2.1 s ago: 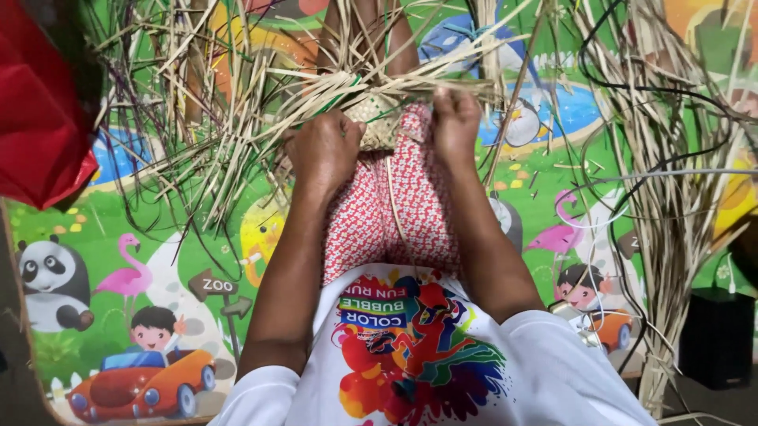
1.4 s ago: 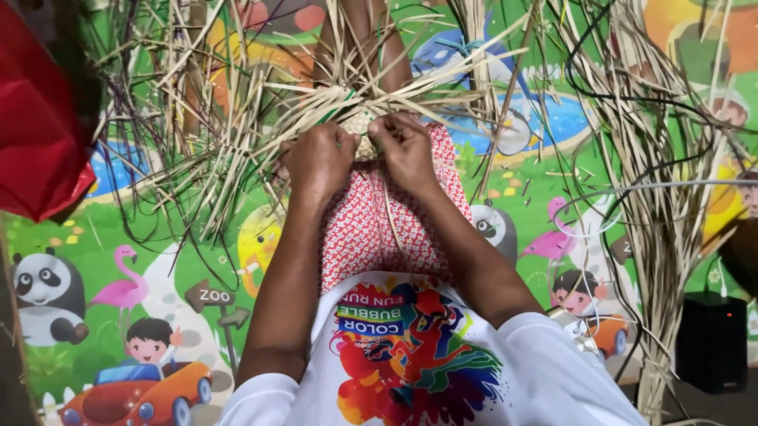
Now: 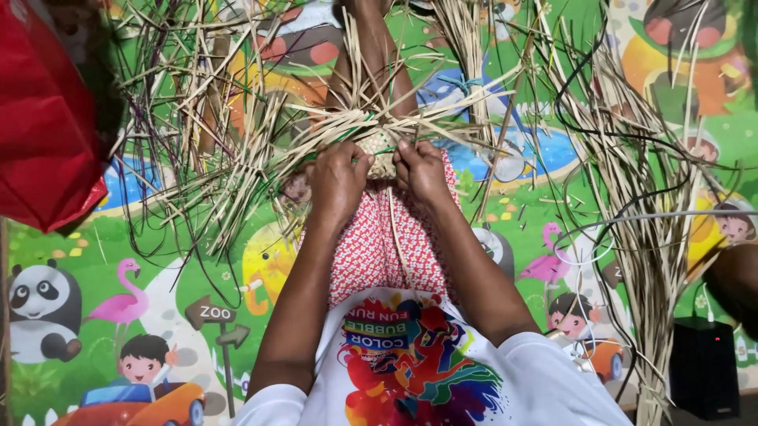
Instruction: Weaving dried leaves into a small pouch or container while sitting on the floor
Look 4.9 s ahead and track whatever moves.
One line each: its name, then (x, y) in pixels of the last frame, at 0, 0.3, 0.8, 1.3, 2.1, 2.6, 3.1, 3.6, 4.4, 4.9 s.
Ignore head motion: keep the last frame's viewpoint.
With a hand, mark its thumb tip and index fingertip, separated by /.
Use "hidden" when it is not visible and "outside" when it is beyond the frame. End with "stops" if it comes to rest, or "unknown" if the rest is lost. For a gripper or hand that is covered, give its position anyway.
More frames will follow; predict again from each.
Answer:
left hand: (369, 159)/(362, 163) (368, 158)/(363, 159) (381, 172)/(363, 137) (386, 168)/(364, 138) (388, 168)/(368, 138) (389, 158)/(365, 139) (386, 165)/(365, 144) (394, 165)/(358, 141) (359, 150)/(351, 144) (356, 151)/(350, 145)
right hand: (405, 139)/(399, 157) (385, 148)/(386, 155) (391, 141)/(393, 151) (410, 130)/(409, 142) (403, 133)/(407, 146) (444, 132)/(446, 136) (611, 142)/(594, 144) (539, 160)/(519, 159) (416, 150)/(425, 143) (400, 152)/(397, 148)

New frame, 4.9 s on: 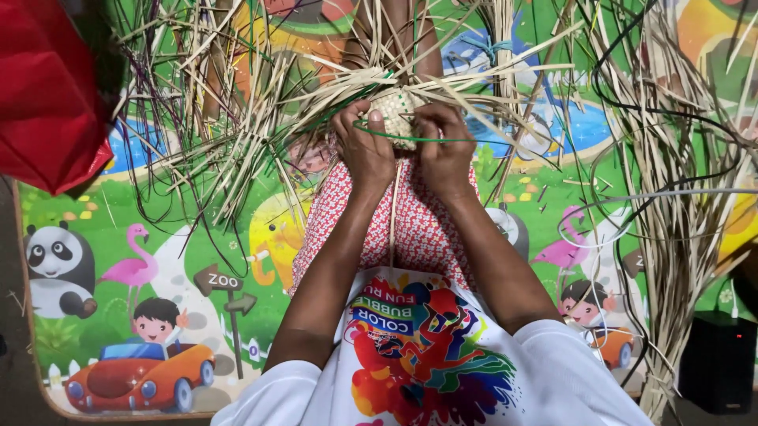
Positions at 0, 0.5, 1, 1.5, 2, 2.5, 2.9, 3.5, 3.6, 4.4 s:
left hand: (374, 112)/(368, 105) (373, 115)/(369, 105) (386, 116)/(370, 107) (382, 116)/(372, 104) (386, 131)/(388, 122) (400, 153)/(403, 144) (347, 210)/(350, 204) (362, 139)/(366, 138) (361, 135)/(364, 135) (404, 129)/(402, 124)
right hand: (422, 116)/(420, 111) (431, 103)/(438, 98) (433, 103)/(443, 97) (428, 103)/(436, 98) (428, 100)/(438, 93) (430, 97)/(441, 90) (427, 100)/(437, 94) (424, 103)/(441, 92) (427, 105)/(449, 96) (409, 109)/(414, 105)

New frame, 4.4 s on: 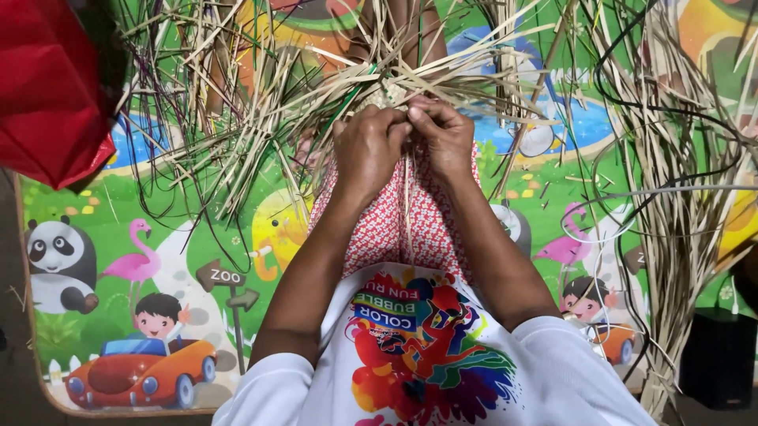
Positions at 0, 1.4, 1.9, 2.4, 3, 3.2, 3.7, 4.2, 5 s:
left hand: (405, 130)/(402, 125) (366, 131)/(362, 137) (366, 129)/(364, 133) (375, 124)/(372, 128) (391, 139)/(380, 121) (392, 140)/(380, 121) (389, 139)/(380, 121) (410, 121)/(371, 90) (410, 126)/(348, 90)
right hand: (410, 110)/(415, 106) (423, 98)/(430, 95) (427, 100)/(424, 99) (404, 111)/(402, 107) (405, 107)/(410, 102) (406, 105)/(409, 107) (596, 95)/(591, 102) (423, 183)/(452, 170) (463, 81)/(468, 97)

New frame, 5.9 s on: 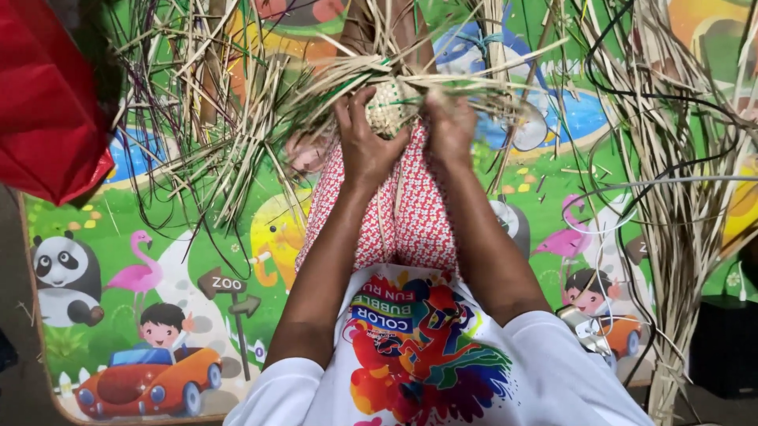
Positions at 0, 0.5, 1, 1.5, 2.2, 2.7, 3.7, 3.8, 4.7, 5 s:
small woven leaf pouch with loose strands: (390, 108) (387, 105) (391, 106) (388, 110) (389, 112) (389, 114) (392, 117) (398, 116) (383, 130) (385, 132)
left hand: (406, 128)/(373, 90) (406, 108)/(367, 91) (384, 97)/(364, 93) (378, 104)/(360, 94) (372, 105)/(358, 95) (372, 105)/(358, 94) (371, 132)/(360, 101) (375, 139)/(369, 117) (331, 212)/(319, 188) (277, 251)/(280, 244)
right hand: (428, 86)/(431, 100) (412, 127)/(419, 137) (464, 111)/(442, 104) (428, 90)/(434, 86) (424, 87)/(431, 84) (418, 91)/(422, 83) (436, 85)/(439, 85) (440, 85)/(448, 81) (412, 101)/(418, 95) (414, 101)/(419, 96)

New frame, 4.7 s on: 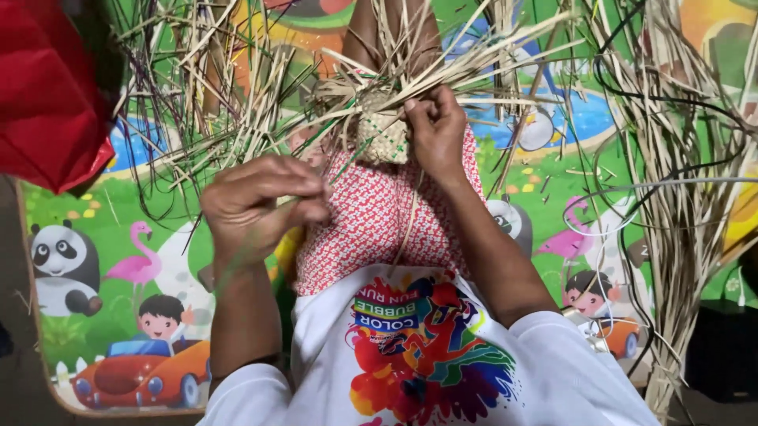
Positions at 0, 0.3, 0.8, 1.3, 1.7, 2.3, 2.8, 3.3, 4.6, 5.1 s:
left hand: (327, 214)/(315, 190) (272, 253)/(275, 246) (351, 161)/(352, 162) (365, 142)/(369, 147) (377, 139)/(377, 141) (368, 139)/(364, 148) (347, 144)/(341, 156) (349, 143)/(343, 157) (364, 131)/(357, 139) (361, 128)/(353, 132)
right hand: (413, 101)/(418, 95) (414, 101)/(420, 96) (412, 101)/(418, 97) (431, 94)/(413, 103) (405, 111)/(404, 114) (403, 99)/(407, 100) (405, 102)/(409, 106) (407, 104)/(406, 103) (394, 125)/(388, 112) (390, 125)/(383, 116)

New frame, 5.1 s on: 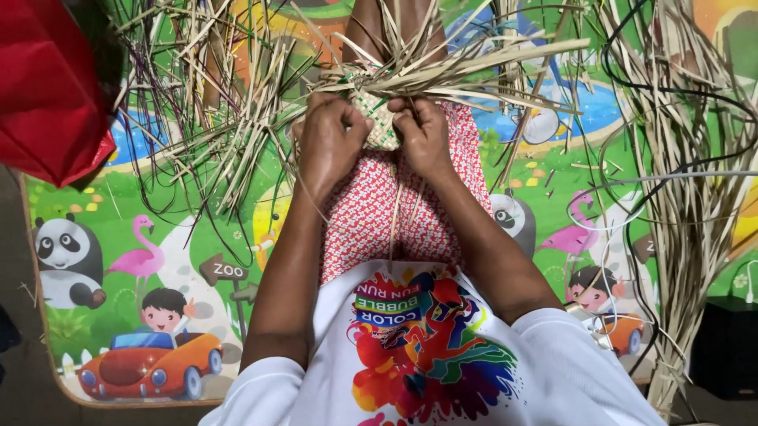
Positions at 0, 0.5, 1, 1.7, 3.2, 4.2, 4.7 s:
small woven leaf pouch with loose strands: (374, 118) (389, 123) (392, 119) (391, 112) (395, 113) (392, 118) (388, 122)
left hand: (365, 120)/(357, 125) (378, 133)/(362, 121) (379, 131)/(364, 103) (412, 124)/(365, 91) (413, 138)/(364, 89) (383, 111)/(363, 97) (381, 110)/(361, 94)
right hand: (394, 118)/(387, 109) (450, 86)/(459, 76) (518, 119)/(558, 119) (399, 114)/(402, 108) (424, 99)/(424, 107) (432, 103)/(439, 97) (415, 105)/(416, 110)

